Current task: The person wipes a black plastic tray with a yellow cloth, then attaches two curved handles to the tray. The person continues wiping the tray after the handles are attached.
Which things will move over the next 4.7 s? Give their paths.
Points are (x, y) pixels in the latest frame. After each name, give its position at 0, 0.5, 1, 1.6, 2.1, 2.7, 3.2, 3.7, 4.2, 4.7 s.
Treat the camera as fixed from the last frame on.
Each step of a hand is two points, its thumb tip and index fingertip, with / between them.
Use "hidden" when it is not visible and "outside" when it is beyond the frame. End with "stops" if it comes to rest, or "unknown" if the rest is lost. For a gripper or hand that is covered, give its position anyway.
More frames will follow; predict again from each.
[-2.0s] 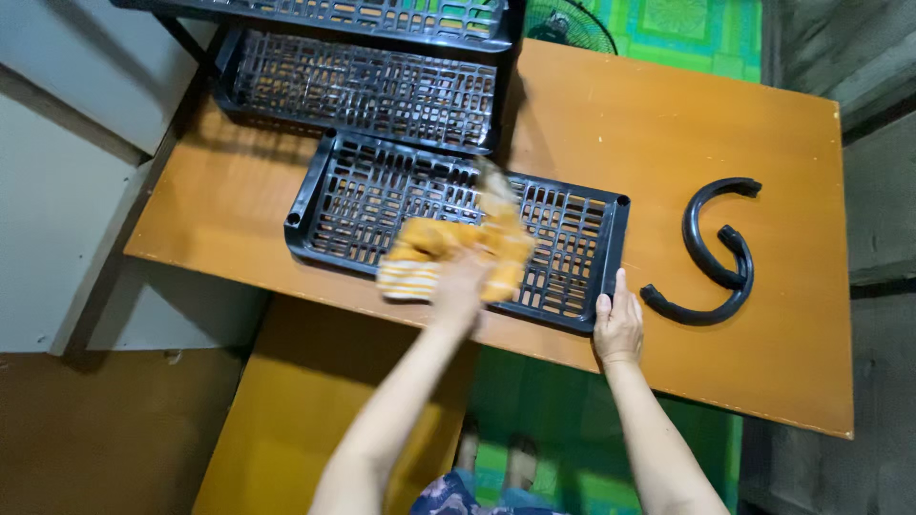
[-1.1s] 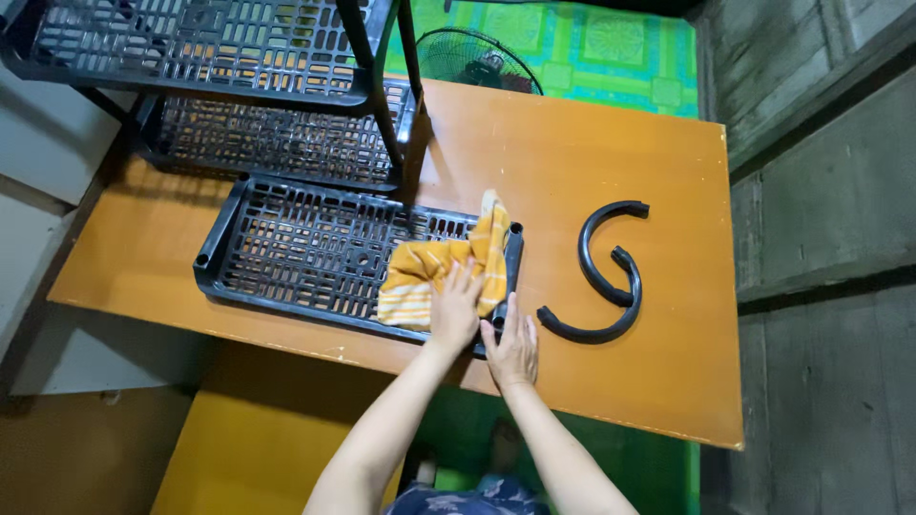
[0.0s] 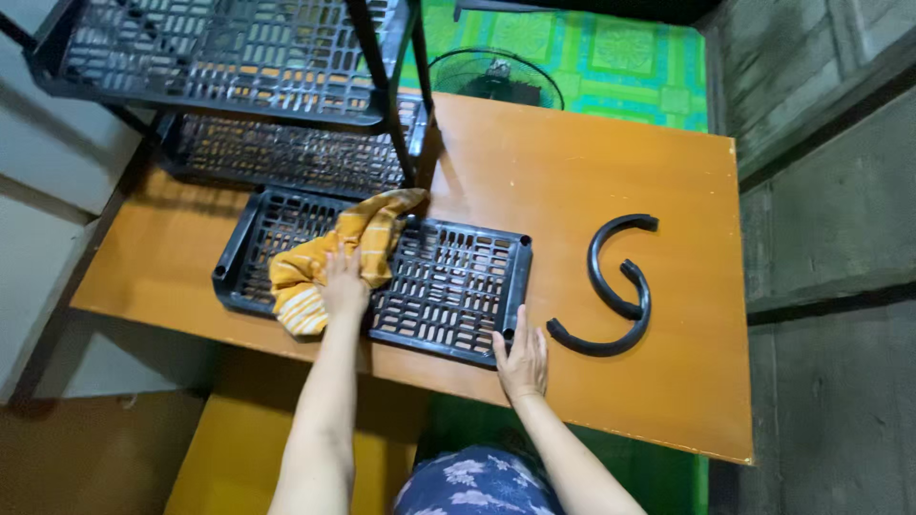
black plastic slotted tray: (375, 275) (375, 275) (375, 275) (375, 275) (375, 275) (375, 275) (373, 263) (394, 260) (395, 252) (410, 235)
yellow cloth with white stripes: (341, 257) (454, 301) (355, 278) (472, 276) (495, 289) (604, 291) (605, 297) (652, 270) (533, 233) (486, 210)
left hand: (358, 283)/(356, 252) (461, 338)/(476, 318) (368, 306)/(372, 274) (466, 284)/(464, 254) (503, 299)/(506, 276) (463, 369)/(476, 320) (457, 340)/(465, 324) (512, 254)/(510, 251) (471, 255)/(461, 225) (385, 231)/(375, 211)
right hand: (495, 336)/(525, 306) (496, 336)/(525, 308) (501, 335)/(531, 307) (538, 308)/(552, 289) (518, 316)/(536, 287) (639, 296)/(652, 276) (638, 304)/(652, 283) (651, 311)/(686, 282) (546, 249)/(548, 206) (493, 230)/(490, 175)

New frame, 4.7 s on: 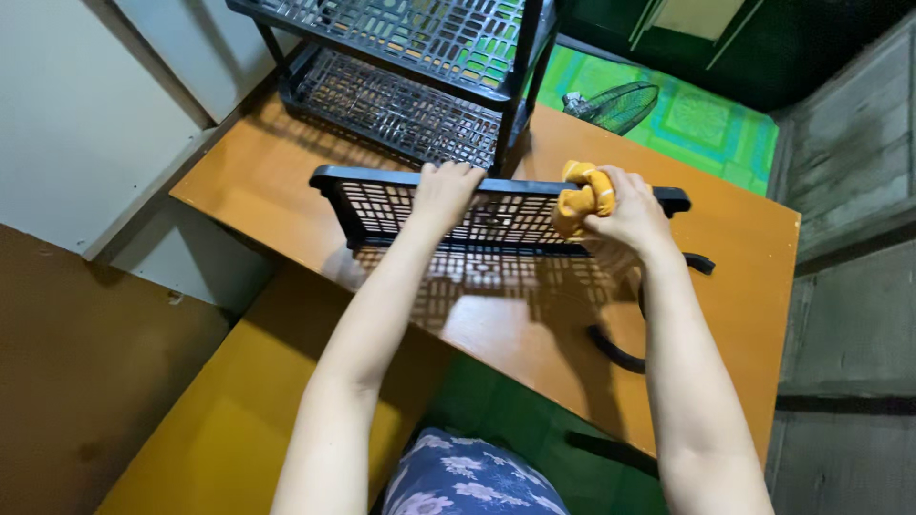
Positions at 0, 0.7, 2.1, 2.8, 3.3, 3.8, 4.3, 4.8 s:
black plastic slotted tray: (494, 215) (508, 211) (496, 218) (499, 211) (513, 215) (518, 211) (533, 212) (522, 219)
yellow cloth with white stripes: (584, 200) (577, 194) (571, 196) (615, 198) (516, 191) (529, 193) (421, 183) (605, 204)
left hand: (482, 200)/(479, 180) (490, 192)/(482, 177) (488, 193)/(484, 176) (491, 194)/(483, 180) (488, 185)/(491, 179) (402, 197)/(393, 174) (396, 180)/(399, 170) (397, 198)/(394, 178)
right hand: (586, 220)/(596, 170) (583, 208)/(589, 162) (543, 213)/(584, 167) (610, 205)/(634, 165) (497, 213)/(516, 170) (531, 201)/(545, 160) (418, 195)/(414, 159) (618, 214)/(625, 168)

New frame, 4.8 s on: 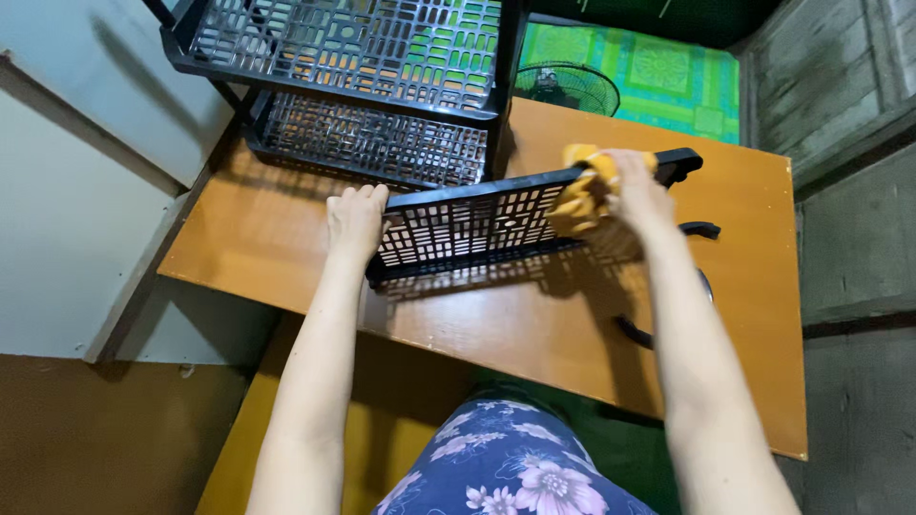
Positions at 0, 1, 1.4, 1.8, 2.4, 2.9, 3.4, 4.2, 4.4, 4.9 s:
black plastic slotted tray: (512, 219) (515, 227) (563, 203) (588, 187) (587, 178) (588, 186) (588, 185) (586, 181) (587, 183) (594, 186)
yellow cloth with white stripes: (593, 193) (641, 196) (575, 190) (540, 195) (480, 206) (548, 192) (528, 199) (529, 195) (529, 197) (594, 174)
left hand: (387, 222)/(381, 203) (389, 229)/(381, 210) (434, 212)/(437, 198) (483, 222)/(480, 206) (470, 222)/(475, 209) (479, 231)/(475, 216) (479, 228)/(472, 216) (480, 228)/(471, 215) (481, 230)/(473, 215) (482, 236)/(476, 219)
right hand: (608, 201)/(608, 156) (653, 201)/(659, 158) (595, 199)/(585, 153) (566, 207)/(542, 166) (459, 229)/(470, 195) (546, 186)/(556, 166) (530, 178)/(540, 164) (529, 179)/(538, 163) (527, 176)/(539, 162) (593, 155)/(606, 142)

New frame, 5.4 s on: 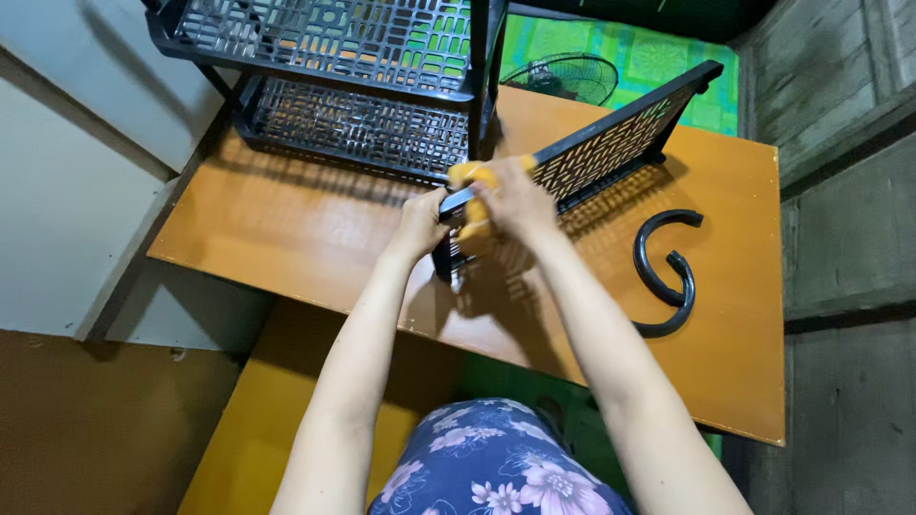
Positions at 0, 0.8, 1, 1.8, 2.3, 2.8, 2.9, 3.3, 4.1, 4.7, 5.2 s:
black plastic slotted tray: (564, 169) (584, 175) (579, 187) (545, 200) (536, 198) (548, 186) (562, 177) (599, 184) (588, 179) (577, 183) (581, 182)
yellow cloth with white stripes: (479, 197) (566, 174) (595, 172) (603, 164) (547, 180) (622, 173) (629, 179) (543, 222) (527, 210) (501, 253) (523, 270)
left hand: (456, 218)/(454, 202) (501, 224)/(489, 214) (488, 245)/(479, 231) (450, 248)/(437, 238) (444, 233)/(438, 219) (457, 229)/(443, 224) (470, 223)/(454, 220) (516, 220)/(505, 210) (500, 189)/(504, 190) (491, 187)/(494, 183) (498, 194)/(500, 179)
right hand: (475, 187)/(488, 168) (568, 177)/(591, 159) (598, 170)/(630, 153) (603, 167)/(625, 149) (557, 182)/(563, 153) (638, 187)/(652, 181) (651, 210)/(669, 204) (520, 252)/(536, 230) (520, 244)/(514, 205) (470, 263)/(459, 253) (522, 274)/(520, 264)

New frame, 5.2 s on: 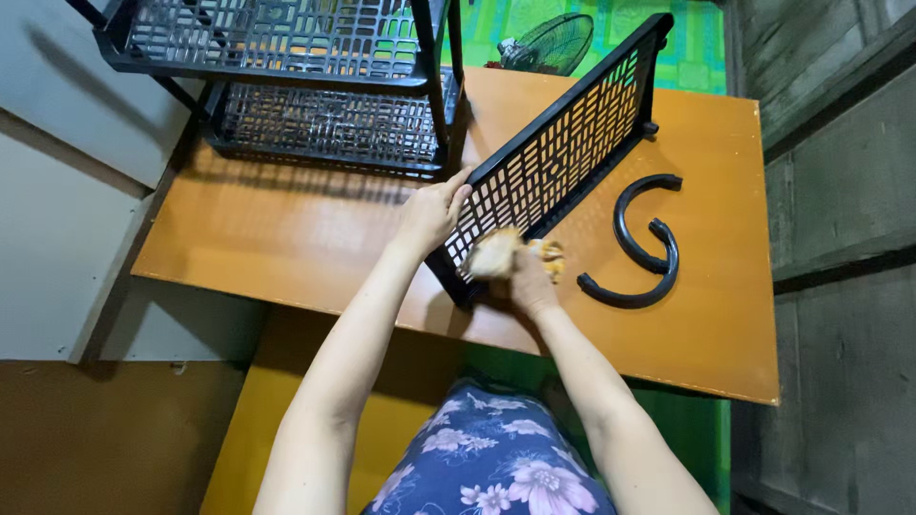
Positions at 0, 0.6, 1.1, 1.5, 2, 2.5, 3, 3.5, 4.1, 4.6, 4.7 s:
black plastic slotted tray: (552, 164) (550, 156) (550, 148) (544, 146) (548, 140) (509, 164) (511, 170) (509, 167) (515, 174) (511, 182) (509, 182)
yellow cloth with white stripes: (510, 257) (523, 240) (528, 233) (465, 279) (541, 232) (482, 269) (551, 219) (584, 188) (506, 259) (553, 147) (560, 137)
left hand: (468, 185)/(470, 169) (456, 185)/(459, 164) (457, 181)/(460, 161) (454, 178)/(456, 157) (457, 179)/(459, 159) (429, 182)/(413, 170) (498, 179)/(498, 149) (497, 177)/(490, 154) (503, 177)/(496, 153) (490, 171)/(486, 166) (496, 177)/(485, 167)
right hand: (509, 261)/(506, 251) (502, 265)/(514, 258) (516, 239)/(521, 232) (449, 289)/(448, 273) (523, 242)/(537, 243) (464, 286)/(457, 266) (534, 224)/(545, 224) (571, 181)/(582, 173) (492, 258)/(489, 246) (535, 191)/(528, 142) (559, 172)/(543, 120)

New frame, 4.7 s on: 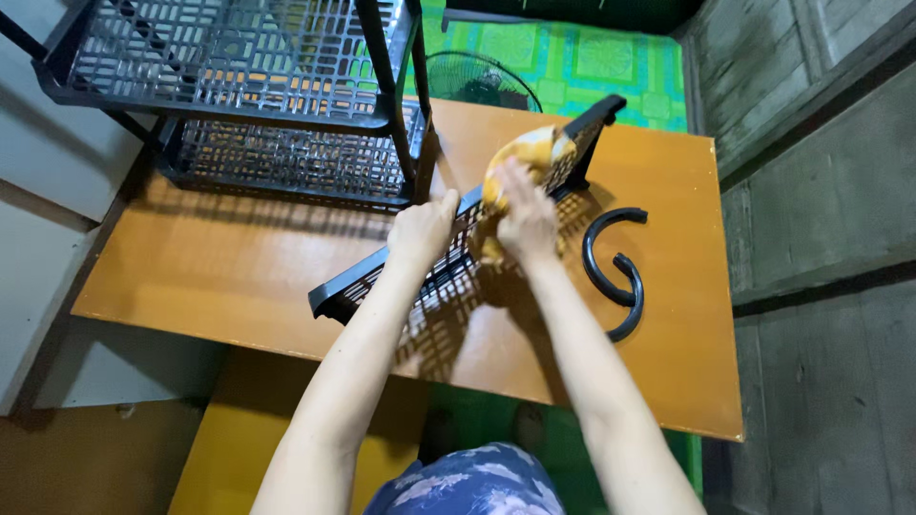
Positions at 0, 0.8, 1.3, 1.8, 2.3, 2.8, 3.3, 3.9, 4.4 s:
yellow cloth with white stripes: (518, 180) (534, 172) (498, 200) (505, 232) (410, 233) (375, 290) (356, 320) (351, 321) (345, 288)
left hand: (456, 218)/(445, 209) (460, 224)/(445, 211) (464, 244)/(468, 172) (457, 224)/(487, 197) (348, 219)/(361, 190) (330, 272)/(343, 254) (261, 280)/(271, 274) (322, 278)/(326, 264) (340, 264)/(339, 260)
right hand: (519, 213)/(501, 164) (531, 200)/(523, 150) (467, 239)/(470, 183) (563, 166)/(556, 152) (479, 182)/(492, 163) (402, 232)/(428, 221) (401, 222)/(425, 220) stops

